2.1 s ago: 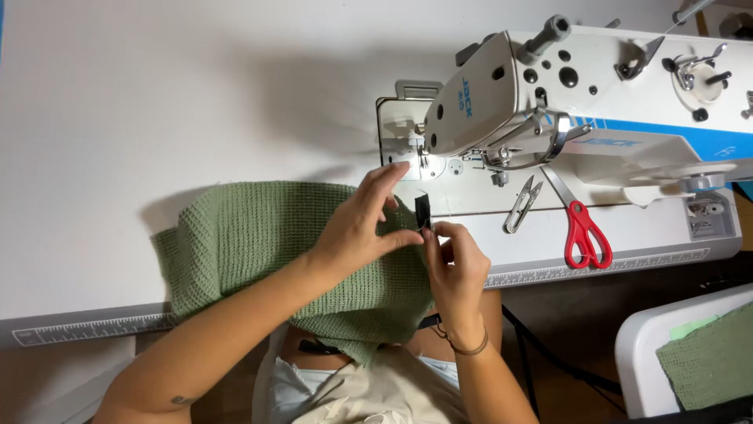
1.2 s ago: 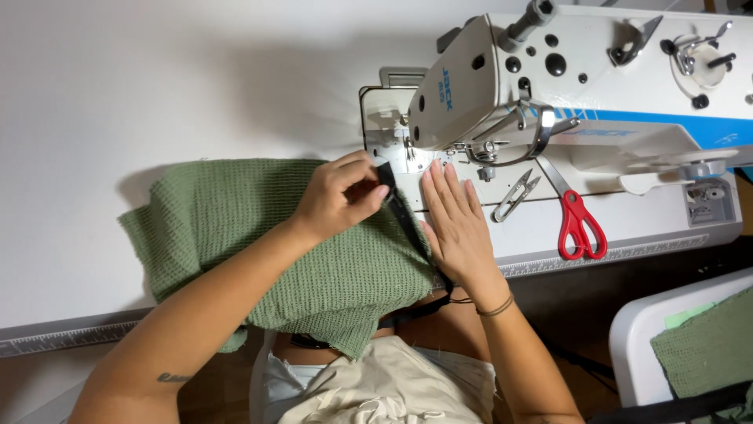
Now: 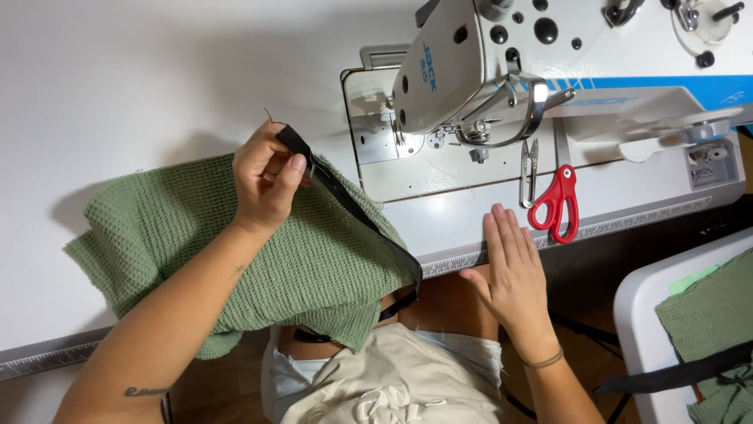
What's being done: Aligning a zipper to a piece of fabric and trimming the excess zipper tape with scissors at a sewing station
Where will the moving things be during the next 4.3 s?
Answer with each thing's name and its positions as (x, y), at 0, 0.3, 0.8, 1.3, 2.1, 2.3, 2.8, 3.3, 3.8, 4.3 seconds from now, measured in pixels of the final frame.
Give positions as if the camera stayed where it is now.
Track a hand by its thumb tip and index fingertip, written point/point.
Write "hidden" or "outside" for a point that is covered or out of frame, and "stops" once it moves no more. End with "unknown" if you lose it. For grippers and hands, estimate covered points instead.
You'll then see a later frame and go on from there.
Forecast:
green knit fabric: (241, 253) (240, 247) (234, 240) (243, 241) (239, 237) (237, 241) (250, 244) (246, 244) (251, 243) (252, 239)
black zipper tape: (388, 240) (401, 257) (403, 249) (422, 255) (413, 256) (410, 257) (414, 259) (410, 266) (414, 266) (419, 263)
red-handled scissors: (562, 183) (562, 183) (562, 183) (560, 178) (573, 182) (605, 209) (457, 261) (605, 203) (599, 189) (599, 189)
small metal thread snips: (528, 173) (528, 173) (528, 173) (528, 173) (528, 173) (528, 173) (528, 173) (528, 173) (528, 173) (557, 161)
left hand: (297, 155)/(299, 163) (341, 184)/(337, 187) (337, 162)/(341, 163) (361, 186)/(357, 175) (354, 192)/(348, 182) (351, 191)/(346, 185) (358, 198)/(358, 194) (346, 199)/(349, 197) (348, 195)/(341, 196) (359, 188)/(355, 186)
right hand: (455, 273)/(486, 215) (450, 236)/(439, 208) (487, 233)/(479, 243) (545, 205)/(546, 195) (575, 216)/(588, 213) (589, 234)/(625, 239) (463, 287)/(465, 294) (600, 235)/(623, 227) (416, 226)/(426, 170) (516, 218)/(561, 177)

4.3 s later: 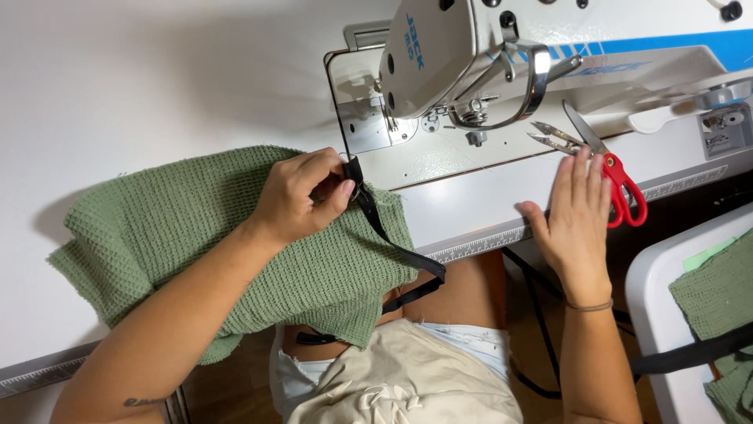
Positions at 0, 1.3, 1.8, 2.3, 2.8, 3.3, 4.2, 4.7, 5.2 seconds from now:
green knit fabric: (238, 245) (277, 266) (276, 265) (274, 242) (272, 242) (271, 240) (265, 241) (266, 243) (262, 233)
black zipper tape: (418, 260) (408, 159) (378, 132) (428, 213) (425, 214) (423, 214) (416, 211) (418, 213) (397, 160)
left hand: (349, 184)/(345, 182) (285, 234)/(262, 191) (392, 213)/(381, 160) (390, 192)/(379, 140) (389, 195)/(377, 141) (388, 194)/(373, 142) (382, 193)/(373, 142) (386, 192)/(379, 130) (386, 176)/(383, 117)
right hand: (520, 204)/(568, 158) (417, 184)/(408, 168) (386, 173)/(381, 138) (417, 148)/(418, 133) (406, 155)/(409, 156) (462, 126)/(475, 107) (420, 143)/(438, 138) (436, 147)/(459, 122) (387, 169)/(393, 139)

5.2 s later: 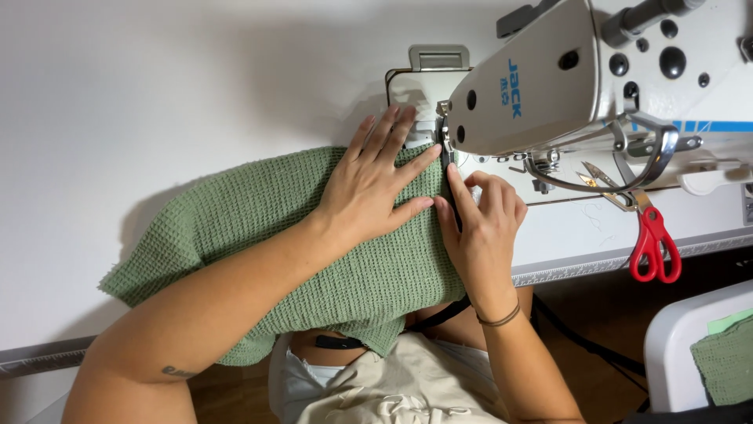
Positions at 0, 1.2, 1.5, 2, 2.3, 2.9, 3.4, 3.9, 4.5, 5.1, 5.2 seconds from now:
green knit fabric: (304, 244) (297, 245) (295, 246) (296, 254) (292, 255) (306, 260) (306, 257) (313, 242) (314, 226) (326, 243) (321, 249)
black zipper tape: (449, 188) (453, 215) (449, 218) (454, 218) (454, 216) (459, 217) (457, 212) (458, 197) (454, 170) (464, 202) (467, 211)
left hand: (434, 202)/(441, 143) (434, 201)/(436, 192) (433, 204)/(438, 189) (437, 203)/(439, 193) (436, 206)/(439, 192) (443, 221)/(452, 192) (438, 220)/(451, 186) (443, 203)/(443, 172) (440, 178)/(427, 145) (240, 222)/(152, 233) (199, 259)/(121, 265)
right hand: (439, 197)/(450, 168) (464, 249)/(455, 228) (463, 258)/(453, 231) (466, 258)/(455, 232) (463, 259)/(453, 230) (478, 264)/(464, 231) (470, 266)/(461, 225) (465, 244)/(462, 209) (465, 221)/(459, 182) (482, 258)/(473, 215) (488, 258)/(479, 225)

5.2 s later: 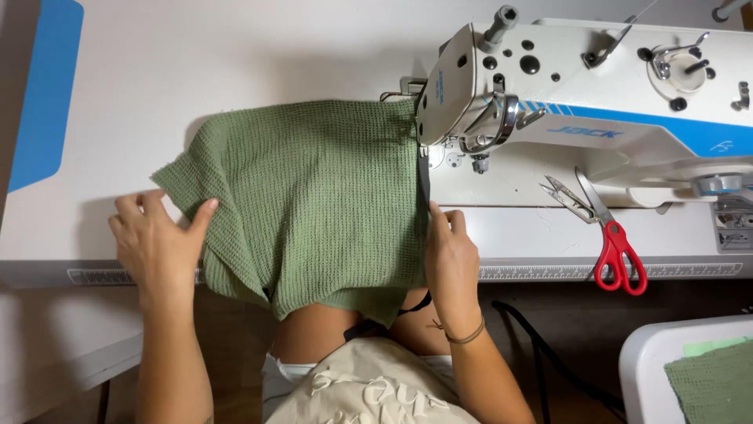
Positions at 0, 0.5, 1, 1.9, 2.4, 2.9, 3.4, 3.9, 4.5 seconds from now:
green knit fabric: (304, 206) (265, 207) (273, 205) (271, 191) (277, 190) (280, 182) (276, 170) (271, 166) (265, 163)
black zipper tape: (425, 192) (414, 199) (422, 202) (423, 201) (424, 196) (423, 181) (419, 163) (414, 149) (406, 146)
left hand: (213, 203)/(160, 197) (115, 122)/(107, 106) (337, 198)/(304, 157) (335, 189)/(304, 147) (338, 182)/(306, 143) (339, 164)/(306, 128) (336, 144)/(301, 100) (333, 133)/(296, 89) (330, 133)/(292, 88)
right hand: (442, 234)/(434, 204) (418, 233)/(415, 211) (433, 241)/(422, 221) (431, 251)/(424, 218) (432, 242)/(424, 212) (433, 224)/(424, 195) (432, 207)/(423, 174) (420, 186)/(416, 166) (406, 182)/(408, 161)

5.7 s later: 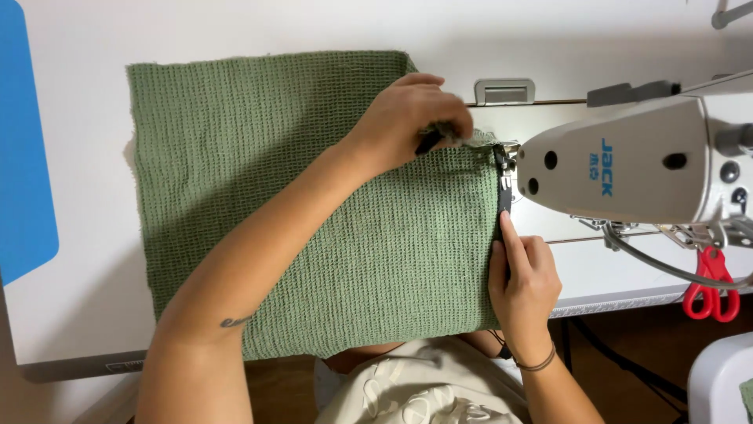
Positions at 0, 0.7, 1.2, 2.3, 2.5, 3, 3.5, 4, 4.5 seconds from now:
green knit fabric: (318, 210) (312, 187) (312, 180) (332, 230) stops
black zipper tape: (505, 198) (501, 194) (501, 190) (516, 227) (511, 230) (514, 234) (516, 223) stops
left hand: (469, 136)/(470, 132) (422, 153)/(416, 178) (437, 151)/(424, 173) (489, 297)/(504, 236) (490, 299)/(497, 241) (496, 278)/(506, 230) (492, 275)/(504, 227) (487, 275)/(508, 234) (489, 276)/(510, 235)
right hand: (506, 242)/(505, 216) (502, 235)/(502, 208) (503, 233)/(506, 208) (509, 266)/(508, 252) (506, 276)/(508, 259) (516, 277)/(509, 261) stops

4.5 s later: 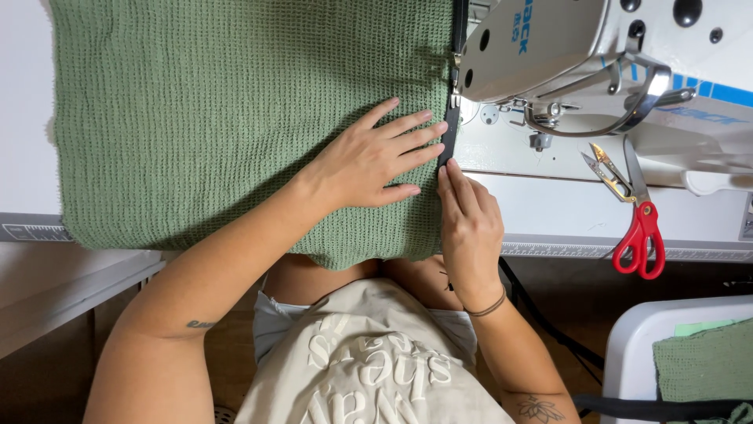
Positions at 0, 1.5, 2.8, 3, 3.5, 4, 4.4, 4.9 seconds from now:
green knit fabric: (253, 113) (260, 93) (260, 93) (261, 95) (262, 94) (266, 69) (270, 50) (262, 54)
black zipper tape: (452, 127) (457, 106) (452, 125) (452, 125) (453, 125) (455, 114) (457, 98) (459, 127)
left hand: (419, 190)/(445, 148) (430, 148)/(449, 93) (432, 202)/(445, 129) (431, 201)/(446, 129) (430, 197)/(450, 128) (433, 172)/(455, 99) (441, 149)/(454, 73) (435, 185)/(447, 123)
right hand: (446, 187)/(442, 171) (457, 150)/(451, 122) (467, 193)/(450, 165) (467, 193)/(450, 165) (460, 194)/(449, 163) (460, 167)/(453, 134) (468, 145)/(462, 107) (470, 177)/(467, 167)

